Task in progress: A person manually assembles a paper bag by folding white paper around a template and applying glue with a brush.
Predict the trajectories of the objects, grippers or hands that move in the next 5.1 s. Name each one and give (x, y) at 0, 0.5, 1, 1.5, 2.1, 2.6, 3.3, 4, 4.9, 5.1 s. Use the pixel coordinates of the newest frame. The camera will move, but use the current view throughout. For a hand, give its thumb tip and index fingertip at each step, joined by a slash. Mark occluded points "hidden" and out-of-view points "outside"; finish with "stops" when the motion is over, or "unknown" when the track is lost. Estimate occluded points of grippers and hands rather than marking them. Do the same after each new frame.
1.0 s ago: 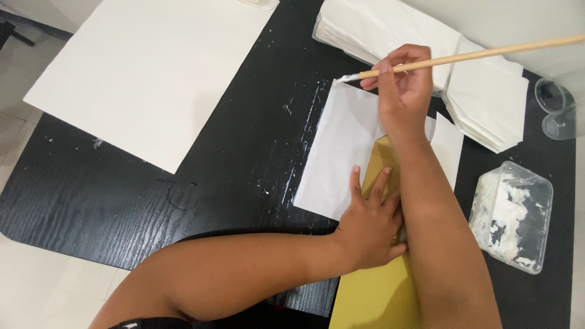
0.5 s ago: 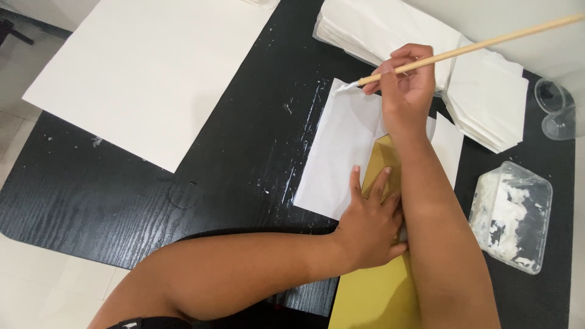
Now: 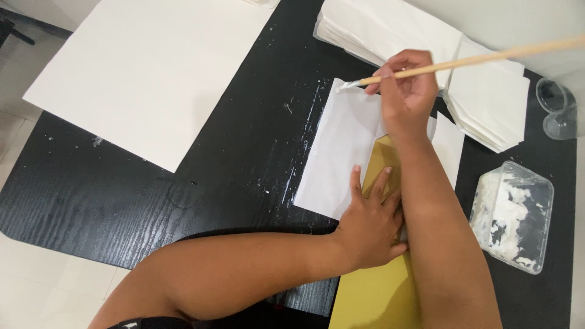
wooden glue brush: (471, 60) (449, 59) (446, 62) (441, 64) outside outside (574, 189) (560, 194) stops
white paper sheet with creased flaps: (366, 151) (366, 152) (365, 152) (365, 153) (373, 164) (384, 170) (390, 174) (383, 171) (381, 164) (384, 165)
left hand: (410, 246)/(408, 201) (409, 246)/(408, 198) (409, 246)/(408, 199) (409, 246)/(409, 199) (416, 252)/(419, 202) (416, 251)/(422, 204) (424, 255)/(418, 207) (414, 235)/(407, 200) (382, 98)/(369, 101) (364, 94)/(366, 91)
right hand: (383, 67)/(388, 66) (366, 83)/(369, 77) (376, 61)/(379, 58) (373, 63)/(375, 62) outside (574, 199)/(577, 203) (527, 182)/(536, 171) (425, 171)/(432, 146) stops

